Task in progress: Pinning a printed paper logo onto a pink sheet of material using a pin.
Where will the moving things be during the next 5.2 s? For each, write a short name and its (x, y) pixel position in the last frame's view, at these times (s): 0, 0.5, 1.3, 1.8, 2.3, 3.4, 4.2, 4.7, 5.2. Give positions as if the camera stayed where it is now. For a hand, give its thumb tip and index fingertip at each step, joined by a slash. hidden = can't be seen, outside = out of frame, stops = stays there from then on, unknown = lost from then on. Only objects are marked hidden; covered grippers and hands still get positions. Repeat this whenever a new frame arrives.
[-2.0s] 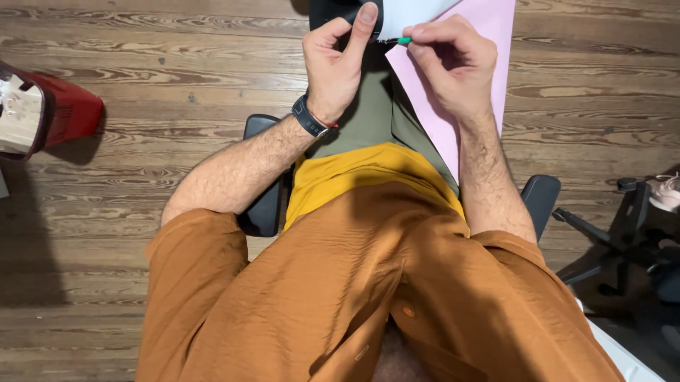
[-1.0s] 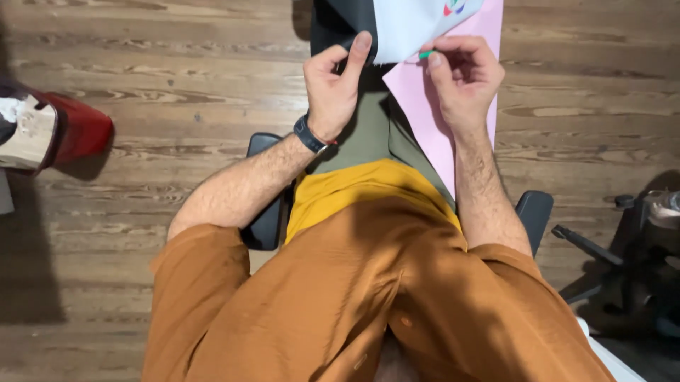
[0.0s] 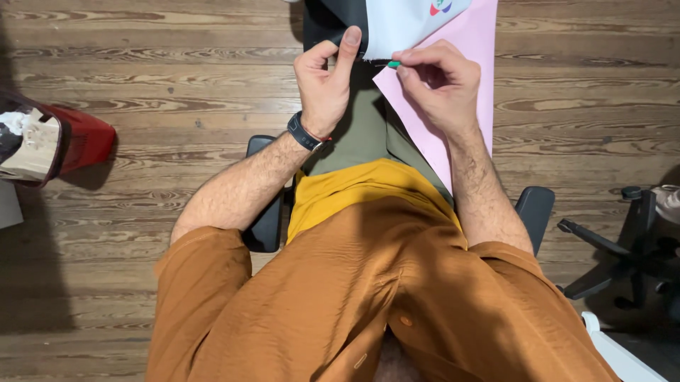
green-handled pin tool: (392, 64) (425, 53) (424, 54) (436, 58) (445, 55) (444, 52) (431, 48) (437, 51) (422, 53)
left hand: (353, 39)/(342, 78) (352, 37)/(342, 77) (355, 34)/(343, 75) (357, 30)/(348, 71) (356, 28)/(349, 68) (391, 45)/(392, 49) (380, 40)/(383, 39) (376, 38)/(379, 36) (374, 39)/(377, 36)
right hand: (405, 69)/(408, 59) (420, 59)/(432, 47) (423, 59)/(435, 51) (440, 59)/(455, 50) (444, 57)/(461, 47) (451, 50)/(462, 41) (434, 54)/(450, 46) (440, 54)/(456, 45) (429, 58)/(441, 47)

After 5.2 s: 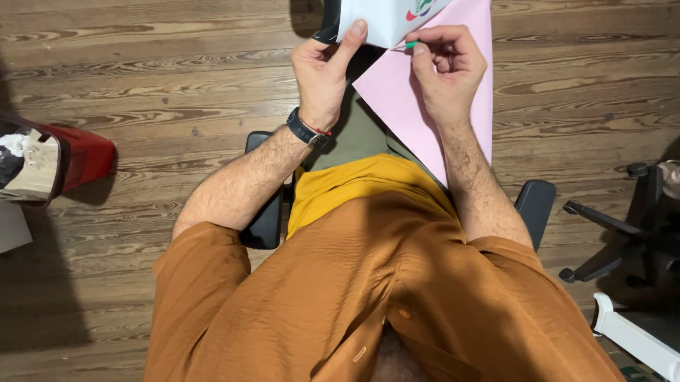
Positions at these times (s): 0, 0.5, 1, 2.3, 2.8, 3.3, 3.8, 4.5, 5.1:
green-handled pin tool: (410, 45) (414, 43) (416, 41) (413, 44) (419, 43) (398, 53) (430, 65) (438, 36) (425, 46)
white sheet with colorful printed logos: (385, 19) (384, 19) (387, 15) (384, 18) (384, 17) (384, 17) (394, 26) (393, 41) (385, 54)
pink sheet of material: (419, 89) (419, 89) (419, 89) (419, 89) (419, 89) (419, 89) (432, 100) (420, 79) (434, 83)
left hand: (359, 33)/(362, 31) (358, 32)/(362, 31) (358, 32)/(362, 30) (353, 29)/(355, 22) (352, 28)/(355, 19) (353, 27)/(358, 28) (407, 39)/(375, 7) (392, 60)/(377, 40) (390, 59)/(370, 27)
right hand: (418, 49)/(429, 37) (422, 46)/(433, 35) (423, 44)/(433, 32) (422, 48)/(431, 36) (425, 48)/(437, 36) (405, 58)/(412, 47) (436, 66)/(431, 50) (436, 41)/(461, 15) (435, 44)/(440, 33)

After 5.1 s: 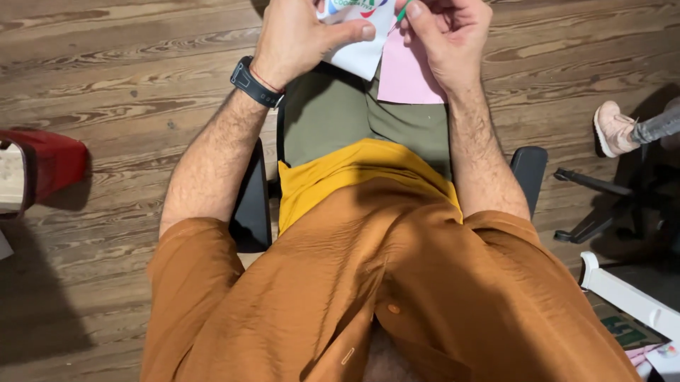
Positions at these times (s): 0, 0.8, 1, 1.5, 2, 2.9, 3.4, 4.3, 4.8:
green-handled pin tool: (403, 14) (388, 30) (378, 45) (374, 102) (365, 118) (400, 22) (392, 19) (387, 23) (396, 15)
white sheet with colorful printed logos: (359, 25) (350, 40) (348, 41) (360, 32) (355, 37) outside outside stops
left hand: (366, 31)/outside (362, 22)/(337, 13) (360, 21)/(338, 18) (357, 18)/(328, 19) (358, 23)/(335, 14) (361, 18)/(324, 14) (356, 13)/(319, 6) (360, 15)/(321, 7) (357, 22)/outside
right hand: (413, 10)/outside (401, 19)/(400, 14) (392, 23)/(395, 14) (371, 104)/(381, 103) (371, 125)/(378, 125) (406, 12)/(403, 17) (399, 22)/outside (395, 19)/(397, 6) (405, 1)/outside

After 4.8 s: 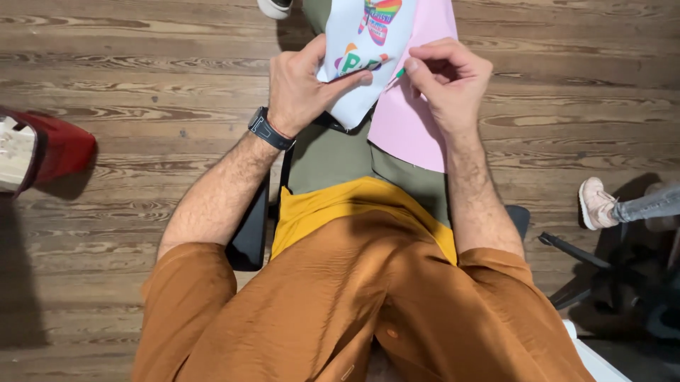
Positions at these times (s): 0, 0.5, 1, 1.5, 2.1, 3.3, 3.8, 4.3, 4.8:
green-handled pin tool: (401, 73) (399, 75) (409, 68) (404, 63) (407, 69) (392, 60) (382, 59) (372, 61) (377, 51)
white sheet with colorful printed logos: (363, 51) (365, 55) (364, 58) (365, 51) (376, 6) (345, 69) (332, 77) (331, 67) (328, 65)
left hand: (366, 74)/(342, 46) (368, 74)/(341, 50) (366, 72)/(342, 44) (368, 70)/(338, 49) (369, 72)/(340, 42) (352, 73)/(337, 70) (343, 68)/(323, 70) (339, 66)/(325, 70) (337, 65)/(322, 70)
right hand: (410, 63)/(416, 53) (408, 64)/(412, 56) (419, 58)/(425, 53) (414, 56)/(418, 51) (418, 56)/(422, 45) (400, 45)/(405, 36) (387, 45)/(394, 36) (375, 50)/(379, 38) (384, 37)/(390, 28)

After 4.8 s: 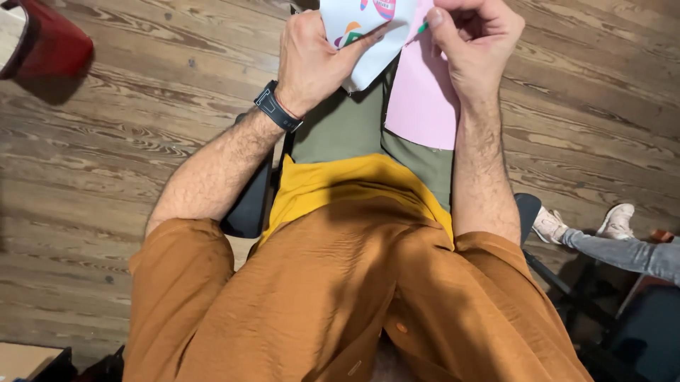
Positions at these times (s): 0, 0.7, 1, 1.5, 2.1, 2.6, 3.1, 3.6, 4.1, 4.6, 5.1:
green-handled pin tool: (422, 28) (427, 28) (435, 20) (453, 38) (450, 34) (434, 49) (437, 42) (434, 46) (425, 51) (438, 38) (442, 31)
white sheet with colorful printed logos: (368, 30) (364, 30) (368, 31) (380, 30) (397, 37) (394, 48) (391, 48) (392, 47) (391, 46) stops
left hand: (379, 32)/(359, 34) (377, 24)/(353, 20) (377, 26)/(351, 21) (380, 54)/(368, 28) (416, 22)/(401, 13) (415, 18)/(390, 15) (414, 20)/(392, 12) (412, 22)/(392, 11) (413, 22)/(394, 10) (408, 21)/(390, 8) (406, 23)/(391, 7)
right hand: (434, 13)/(443, 5) (434, 18)/(445, 9) (450, 10)/(458, 6) (465, 25)/(473, 16) (464, 19)/(476, 11) (443, 36)/(454, 27) (446, 31)/(454, 21) (443, 32)/(453, 21) (430, 38)/(439, 26) (448, 26)/(454, 16) (458, 17)/(462, 12)

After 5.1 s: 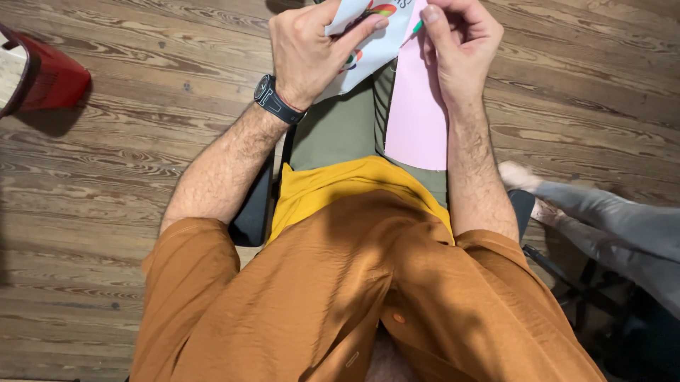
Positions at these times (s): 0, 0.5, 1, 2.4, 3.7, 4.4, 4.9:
green-handled pin tool: (418, 27) (405, 42) (423, 16) (405, 46) (405, 33) (421, 18) (416, 22)
left hand: (380, 20)/(364, 6) (379, 17)/(361, 12) (379, 21)/(360, 15) (374, 23)/(351, 23) (372, 20)/(356, 14) (370, 17)/(352, 11) (367, 19)/(347, 13)
right hand: (431, 12)/(435, 7) (409, 28)/(413, 16) (434, 5)/outside (412, 29)/(417, 19) (413, 20)/(416, 11) (435, 3)/(435, 3) (426, 6)/(430, 4)

